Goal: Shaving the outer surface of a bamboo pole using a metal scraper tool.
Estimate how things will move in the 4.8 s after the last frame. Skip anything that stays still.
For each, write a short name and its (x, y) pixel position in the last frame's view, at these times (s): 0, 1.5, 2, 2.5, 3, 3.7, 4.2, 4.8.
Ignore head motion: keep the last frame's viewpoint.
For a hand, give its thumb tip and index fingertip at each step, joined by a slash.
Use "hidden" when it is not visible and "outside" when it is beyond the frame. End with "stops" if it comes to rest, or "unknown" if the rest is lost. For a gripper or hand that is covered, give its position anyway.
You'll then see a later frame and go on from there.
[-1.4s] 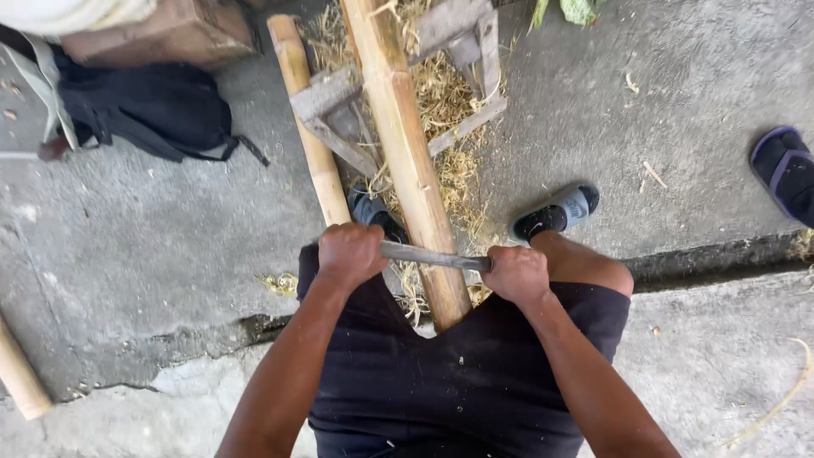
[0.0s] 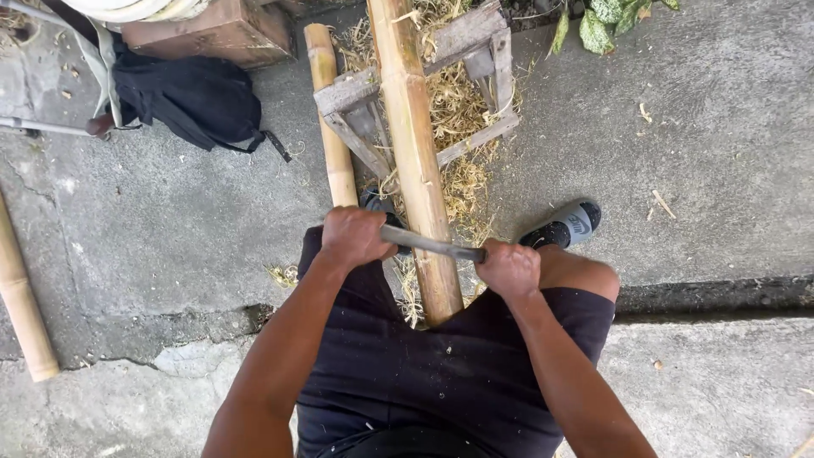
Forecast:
metal scraper blade: (431, 244) (429, 228) (432, 142) (429, 144) (432, 106) (435, 136) (430, 130) (446, 211)
left hand: (386, 246)/(376, 232) (379, 209)/(370, 203) (381, 132)/(369, 130) (372, 140)/(371, 134) (379, 98)/(367, 102) (383, 121)/(365, 119) (379, 118)/(369, 119) (393, 195)/(381, 199)
right hand: (481, 248)/(490, 253) (481, 229)/(489, 233) (480, 155)/(490, 164) (479, 157)/(490, 168) (484, 122)/(497, 130) (481, 148)/(495, 153) (480, 140)/(492, 146) (498, 216)/(509, 224)

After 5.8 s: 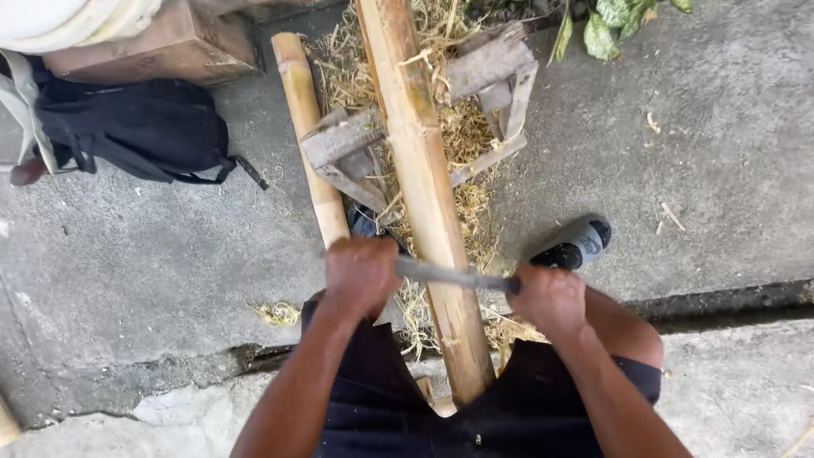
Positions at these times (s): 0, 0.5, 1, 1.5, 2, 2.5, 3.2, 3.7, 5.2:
metal scraper blade: (455, 277) (428, 172) (446, 219) (425, 172) (456, 330) (453, 300) (446, 252) (448, 305) (439, 256)
left hand: (384, 252)/(378, 257) (360, 168)/(358, 164) (383, 208)/(365, 213) (361, 169)/(353, 173) (394, 315)/(389, 310) (389, 298)/(386, 298) (385, 272)/(381, 266) (392, 298)/(385, 291) (374, 254)/(369, 254)
right hand: (512, 270)/(521, 269) (485, 180)/(495, 182) (506, 223)/(519, 234) (482, 177)/(496, 182) (508, 330)/(517, 329) (510, 306)/(519, 305) (508, 279)/(513, 277) (504, 310)/(510, 309) (491, 260)/(502, 266)

